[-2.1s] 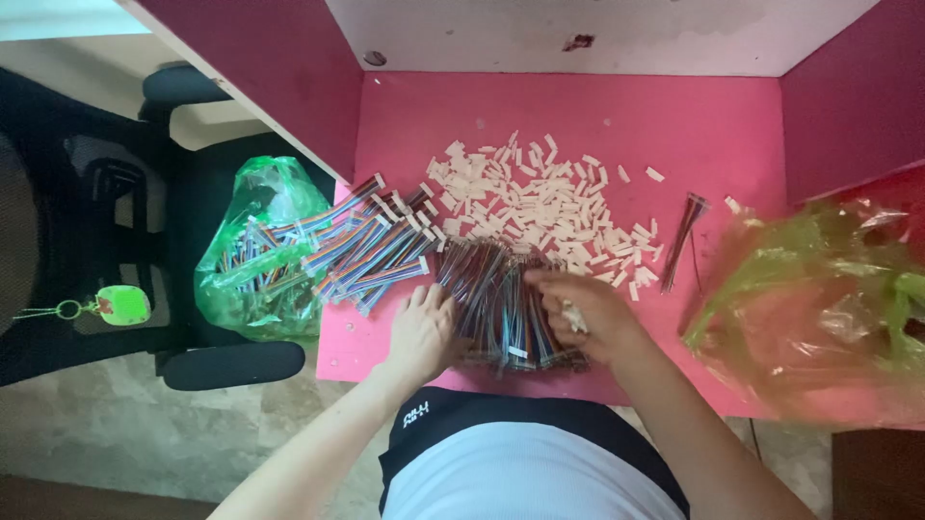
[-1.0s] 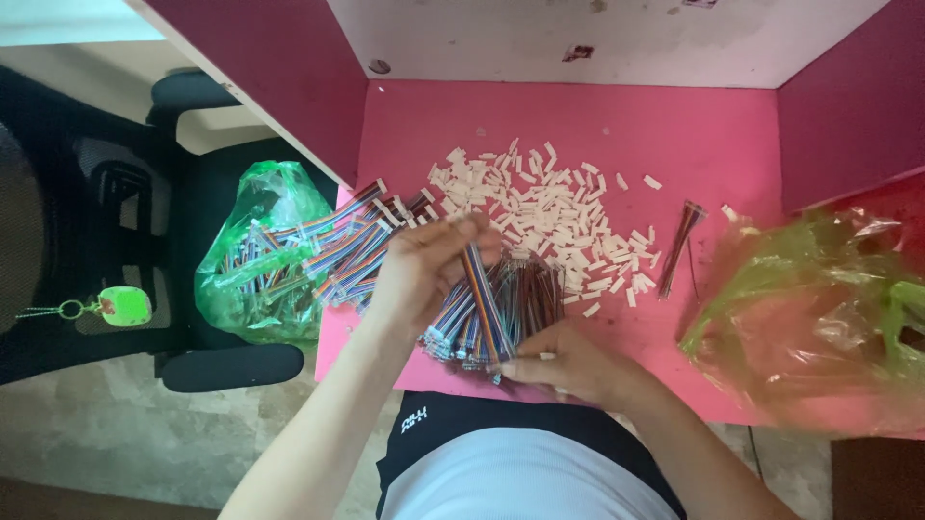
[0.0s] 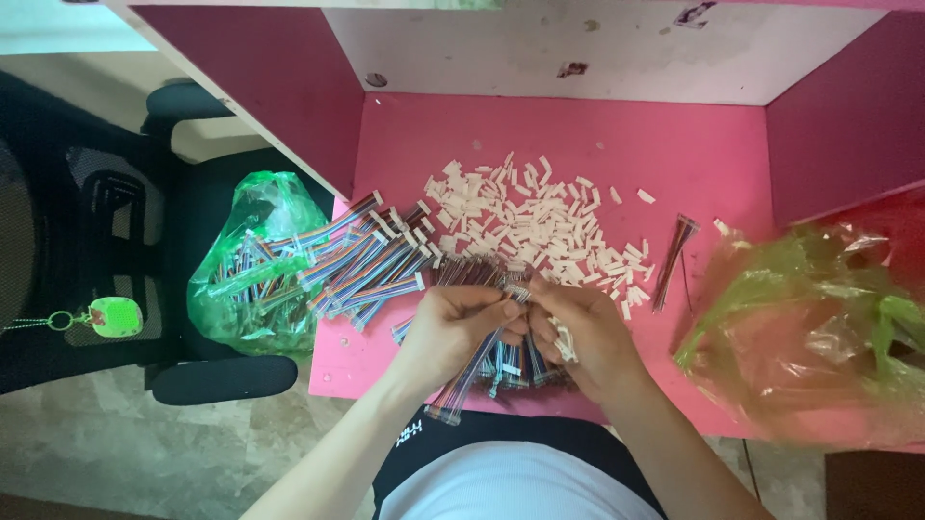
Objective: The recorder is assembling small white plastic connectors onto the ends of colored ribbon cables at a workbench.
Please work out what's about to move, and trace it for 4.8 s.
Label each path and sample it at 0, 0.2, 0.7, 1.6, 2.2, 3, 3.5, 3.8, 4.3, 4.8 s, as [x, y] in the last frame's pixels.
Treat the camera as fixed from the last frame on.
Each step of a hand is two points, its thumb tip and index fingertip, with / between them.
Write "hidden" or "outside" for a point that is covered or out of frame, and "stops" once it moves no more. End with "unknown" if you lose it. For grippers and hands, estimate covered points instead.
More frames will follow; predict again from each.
rainbow ribbon cable: [474, 358] [473, 355] [467, 365] [471, 360] [448, 347] [443, 345] [450, 340] [483, 319] [500, 308] [399, 263]
handful of white connectors: [564, 341] [566, 339] [564, 326] [569, 354] [583, 350] [579, 351] [576, 334] [565, 321] [562, 347] [593, 317]
white plastic connector: hidden hidden [530, 322] [533, 324] [530, 324] [525, 321] [530, 310] [521, 314] [526, 306] [440, 246]
left hand: [514, 304]/[524, 308] [511, 301]/[519, 309] [513, 329]/[523, 338] [518, 330]/[531, 329] [509, 336]/[508, 345] [512, 333]/[505, 345] [521, 321]/[517, 336] [512, 328]/[501, 346] [516, 319]/[501, 321] [426, 265]/[423, 241]
right hand: [541, 281]/[535, 316] [542, 282]/[536, 316] [557, 300]/[541, 297] [542, 325]/[516, 317] [547, 322]/[532, 317] [537, 321]/[526, 317] [537, 316]/[531, 311] [524, 322]/[516, 314] [534, 310]/[525, 303] [594, 269]/[566, 283]

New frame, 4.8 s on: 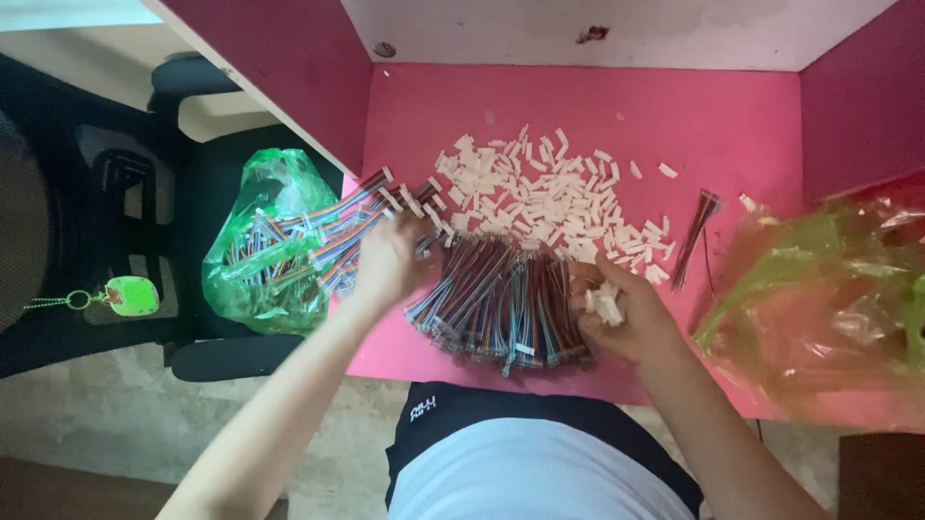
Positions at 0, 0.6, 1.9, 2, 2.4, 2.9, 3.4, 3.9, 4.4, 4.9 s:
rainbow ribbon cable: hidden [489, 294] [490, 350] [489, 348] [493, 358] [479, 359] [483, 352] [467, 353] [459, 349] [457, 341]
handful of white connectors: [604, 303] [518, 346] [586, 329] [584, 324] [587, 332] [581, 320] [583, 337] [596, 343] stops
white plastic connector: hidden hidden hidden hidden hidden [550, 296] [549, 313] [546, 321] [545, 323] [542, 315]
left hand: [432, 251]/[429, 226] [486, 327]/[474, 323] [537, 307]/[541, 314] [538, 305]/[541, 313] [532, 305]/[542, 315] [527, 324]/[539, 329] [534, 324]/[545, 328] [526, 340]/[532, 348] [521, 337]/[524, 350] [524, 326]/[524, 338]
right hand: [605, 254]/[576, 269] [489, 309]/[495, 332] [553, 279]/[541, 293] [553, 274]/[537, 283] [553, 281]/[538, 289] [565, 297]/[539, 286] [563, 320]/[539, 306] [566, 323]/[548, 315] [565, 320]/[544, 311] [561, 314]/[547, 305]

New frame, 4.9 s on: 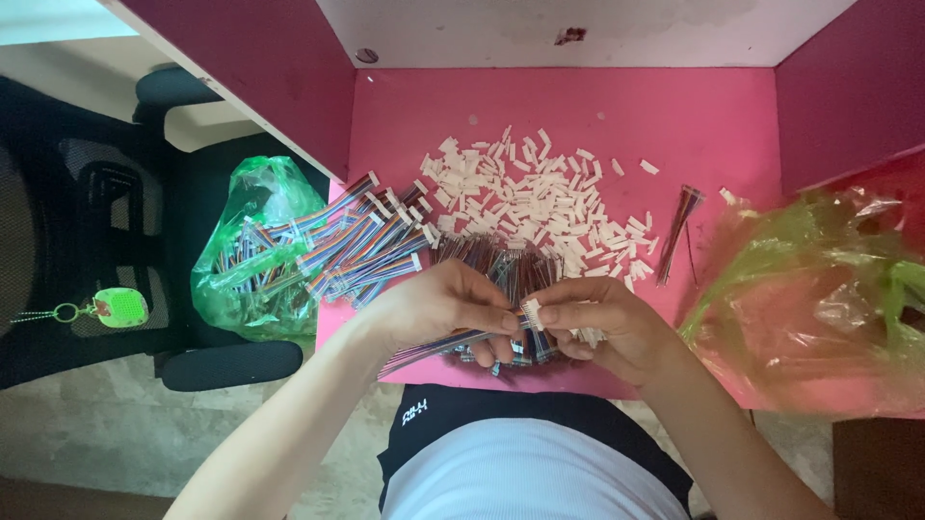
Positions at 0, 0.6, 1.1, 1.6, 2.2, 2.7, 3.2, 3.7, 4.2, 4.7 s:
rainbow ribbon cable: [448, 342] [447, 343] [486, 316] [458, 280] [389, 252] hidden hidden hidden hidden hidden
rainbow ribbon cable: hidden hidden hidden hidden hidden [490, 285] [479, 276] [485, 355] [477, 366] [476, 364]
handful of white connectors: [587, 335] [571, 310] [575, 308] [564, 320] [586, 324] [557, 365] [547, 337] [578, 327] [577, 335] [573, 337]
white plastic connector: [532, 313] [523, 300] [526, 306] [500, 268] [434, 228] hidden hidden hidden hidden hidden
left hand: [514, 325]/[514, 337] [514, 318]/[506, 333] [512, 319]/[504, 340] [480, 286]/[484, 284] [454, 327]/[434, 323] [494, 324]/[494, 328] [493, 289]/[508, 292] [522, 314]/[526, 321] [523, 321]/[529, 327] [520, 324]/[528, 329]
right hand: [550, 313]/[536, 304] [528, 310]/[524, 302] [532, 315]/[528, 303] [539, 296]/[532, 284] [567, 288]/[550, 285] [515, 339]/[527, 356] [509, 339]/[520, 362] [548, 275]/[554, 321] [552, 283]/[562, 333] [548, 285]/[551, 317]

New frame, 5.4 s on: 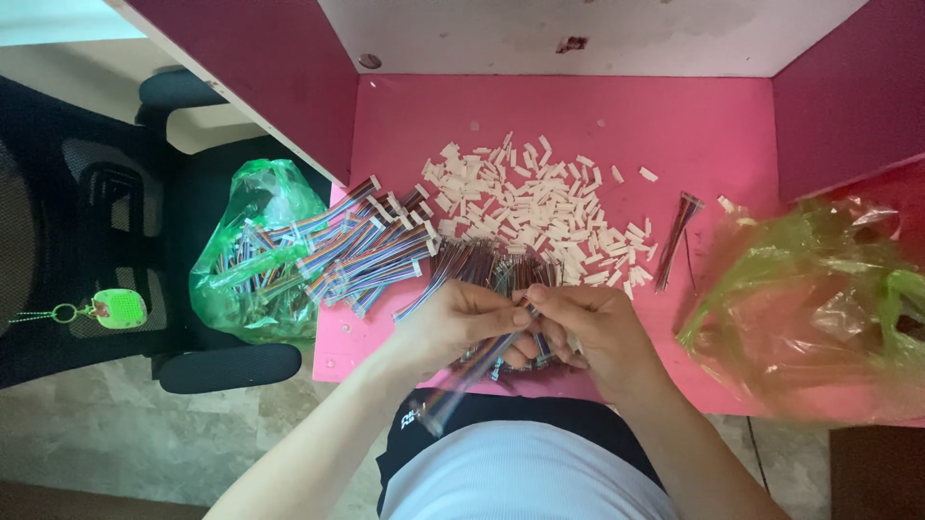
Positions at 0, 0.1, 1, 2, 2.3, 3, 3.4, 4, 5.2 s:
rainbow ribbon cable: [474, 367] [471, 358] [471, 361] [466, 350] [465, 345] [461, 340] [460, 343] [462, 344] [492, 319]
handful of white connectors: [574, 344] [570, 339] [574, 333] [585, 343] [596, 343] [602, 344] [599, 345] [578, 311] [569, 314]
white plastic connector: hidden hidden [543, 292] [534, 311] [546, 315] [546, 323] [543, 323] [539, 311] [528, 307]
left hand: [524, 321]/[531, 333] [520, 316]/[527, 327] [516, 331]/[525, 339] [525, 335]/[532, 344] [523, 333]/[524, 344] [523, 331]/[518, 343] [523, 331]/[518, 343] [528, 328]/[521, 339] [510, 313]/[509, 330]
right hand: [541, 290]/[522, 307] [547, 284]/[545, 322] [551, 295]/[537, 290] [553, 323]/[531, 316] [561, 315]/[546, 313] [562, 321]/[544, 314] [558, 321]/[542, 316] [546, 315]/[540, 312] [529, 318]/[524, 311]

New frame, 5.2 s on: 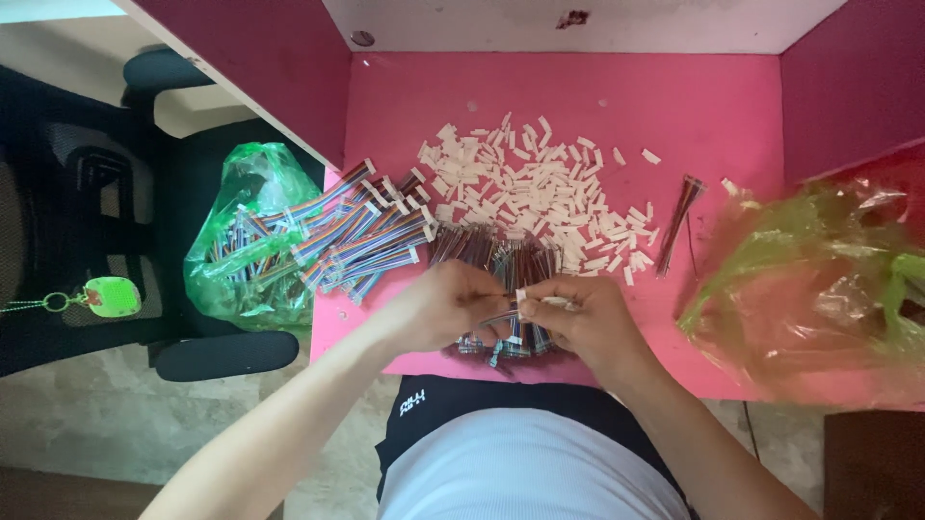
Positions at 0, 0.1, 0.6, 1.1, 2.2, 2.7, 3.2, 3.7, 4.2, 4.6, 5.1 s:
rainbow ribbon cable: [484, 311] [439, 263] [374, 235] stops
rainbow ribbon cable: hidden hidden hidden [487, 274] [492, 287] [492, 344] [488, 350] [487, 348] [479, 346] [474, 337] [475, 349]
handful of white connectors: [565, 305] [567, 294] [591, 311] [515, 345] hidden [591, 315] [583, 318] [580, 320] [578, 320] [581, 313] [579, 332]
white plastic connector: [522, 298] [483, 257] [423, 244] stops
left hand: [505, 304]/[505, 321] [458, 278]/[468, 272] [458, 328]/[438, 300] [482, 321]/[461, 322] [477, 225]/[499, 224] [530, 301]/[542, 306] [531, 304]/[540, 316] [531, 304]/[538, 313] [528, 295]/[537, 304] [516, 290]/[527, 301] [521, 318]/[535, 321]
right hand: [525, 309]/[520, 302] [537, 299]/[530, 288] [569, 274]/[553, 272] [489, 306]/[489, 335] [504, 362]/[520, 382] [563, 256]/[569, 298] [551, 260]/[563, 311] [547, 264]/[541, 303] [549, 264]/[530, 290] [582, 274]/[532, 260] [554, 293]/[543, 292]

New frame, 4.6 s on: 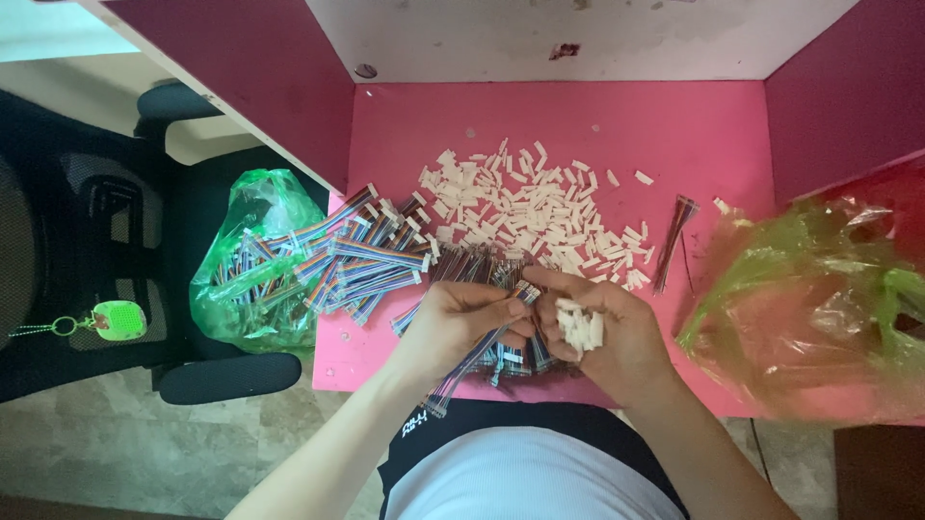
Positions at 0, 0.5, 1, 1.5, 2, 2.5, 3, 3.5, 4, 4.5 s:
rainbow ribbon cable: [476, 352] [476, 364] [474, 362] [457, 362] [453, 361] [453, 354] [453, 351] stops
handful of white connectors: [580, 328] [579, 346] [578, 357] [597, 356] stops
left hand: [516, 306]/[527, 316] [521, 333]/[535, 336] [521, 327]/[533, 331] [515, 344]/[519, 357] [517, 346]/[520, 359] [518, 341]/[516, 352] [517, 341]/[514, 355] [521, 342]/[518, 353] [521, 341]/[520, 351] [520, 335]/[520, 347]
right hand: [580, 290]/[531, 276] [553, 308]/[542, 307] [549, 321]/[530, 322] [561, 329]/[535, 321] [560, 330]/[537, 322] [555, 325]/[535, 320] [557, 333]/[541, 326] [555, 324]/[538, 323] stops

